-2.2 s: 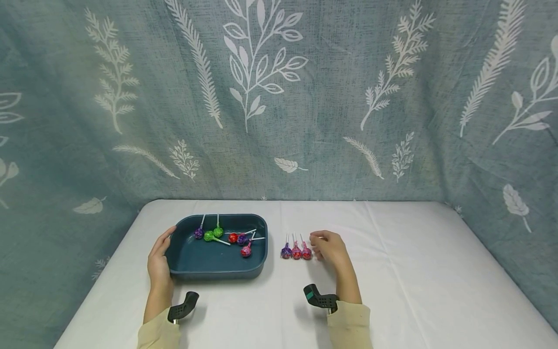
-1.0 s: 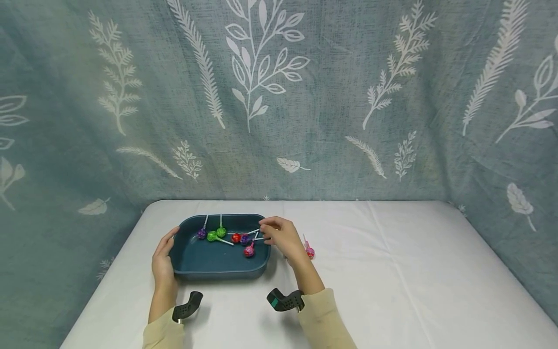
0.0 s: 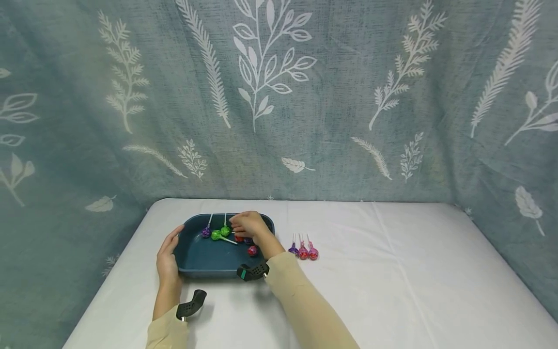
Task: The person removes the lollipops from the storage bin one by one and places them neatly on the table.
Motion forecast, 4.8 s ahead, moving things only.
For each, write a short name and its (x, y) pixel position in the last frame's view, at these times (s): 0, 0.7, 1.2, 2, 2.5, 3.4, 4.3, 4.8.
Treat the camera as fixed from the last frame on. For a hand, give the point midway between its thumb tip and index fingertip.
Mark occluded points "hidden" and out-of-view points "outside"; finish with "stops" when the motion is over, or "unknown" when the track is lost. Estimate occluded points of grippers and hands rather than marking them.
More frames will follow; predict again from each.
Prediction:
green lollipop: (225, 230) (223, 231) (222, 230) (225, 229) (229, 228) (254, 226) (289, 225) (308, 224)
right hand: (239, 218) (231, 222) (231, 223) (237, 220) (240, 218) (265, 216) (299, 216) (317, 217)

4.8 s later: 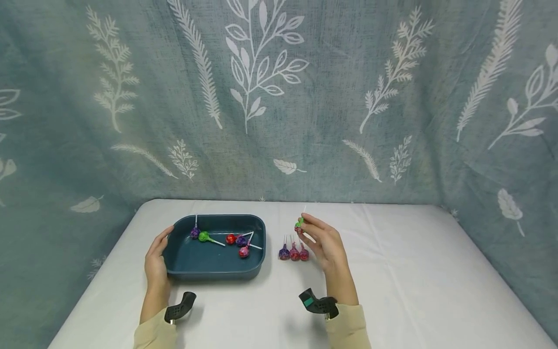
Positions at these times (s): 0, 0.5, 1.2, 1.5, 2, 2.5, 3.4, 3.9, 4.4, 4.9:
green lollipop: (299, 225) (311, 232) (313, 246) (313, 250) (313, 252) stops
right hand: (308, 218) (319, 225) (319, 236) (320, 241) (318, 242) (317, 243) (320, 241) (319, 240) (321, 239) (321, 235)

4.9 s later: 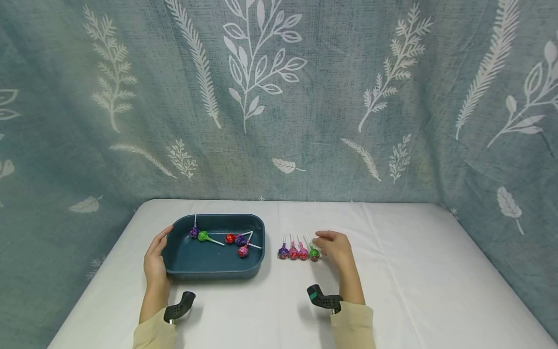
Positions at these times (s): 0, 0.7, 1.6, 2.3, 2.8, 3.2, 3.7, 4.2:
right hand: (321, 234) (298, 227) (247, 218) (235, 230) (236, 236) stops

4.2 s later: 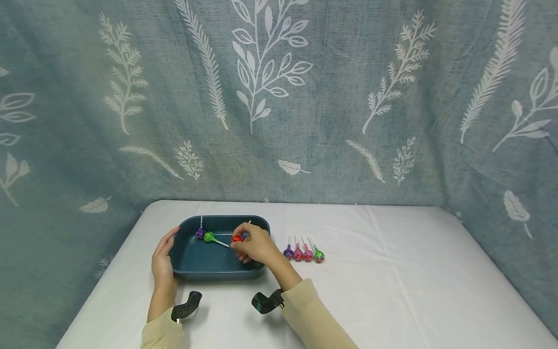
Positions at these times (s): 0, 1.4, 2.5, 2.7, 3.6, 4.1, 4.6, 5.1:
red lollipop: (237, 238) (293, 228) (331, 235) (331, 237) (331, 250) (331, 253) stops
right hand: (241, 238) (298, 224) (336, 227) (337, 229) (337, 242) stops

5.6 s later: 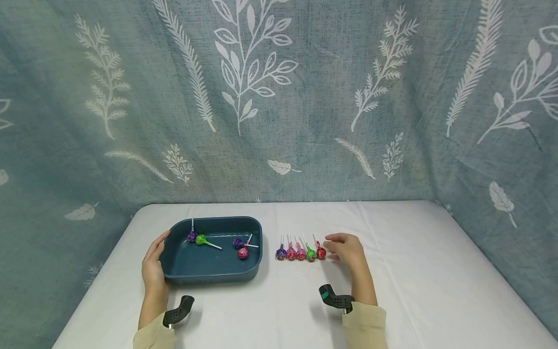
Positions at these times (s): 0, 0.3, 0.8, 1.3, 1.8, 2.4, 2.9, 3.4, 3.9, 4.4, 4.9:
green lollipop: (201, 239) (201, 239) (201, 239) (201, 239) (201, 239) (199, 241) (199, 242) (203, 243) (204, 243) (222, 245) (241, 249)
right hand: (331, 238) (322, 233) (284, 228) (242, 221) (226, 225) (206, 237) (205, 238) (207, 237) (208, 235) (227, 237) (248, 241)

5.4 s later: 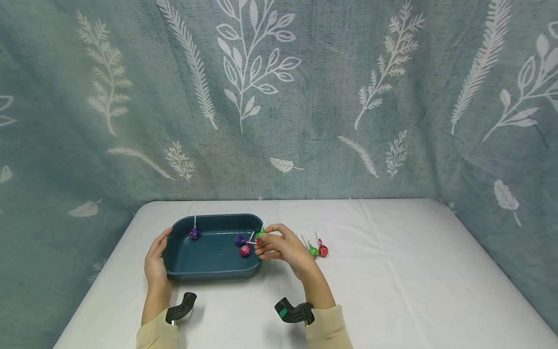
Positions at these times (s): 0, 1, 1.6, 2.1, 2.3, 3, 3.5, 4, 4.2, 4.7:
green lollipop: (260, 238) (289, 229) (316, 230) (330, 237) (333, 240) (333, 249) stops
right hand: (270, 232) (298, 224) (323, 224) (336, 230) (339, 234) (338, 242) (337, 243) (341, 240) (340, 238) (338, 231)

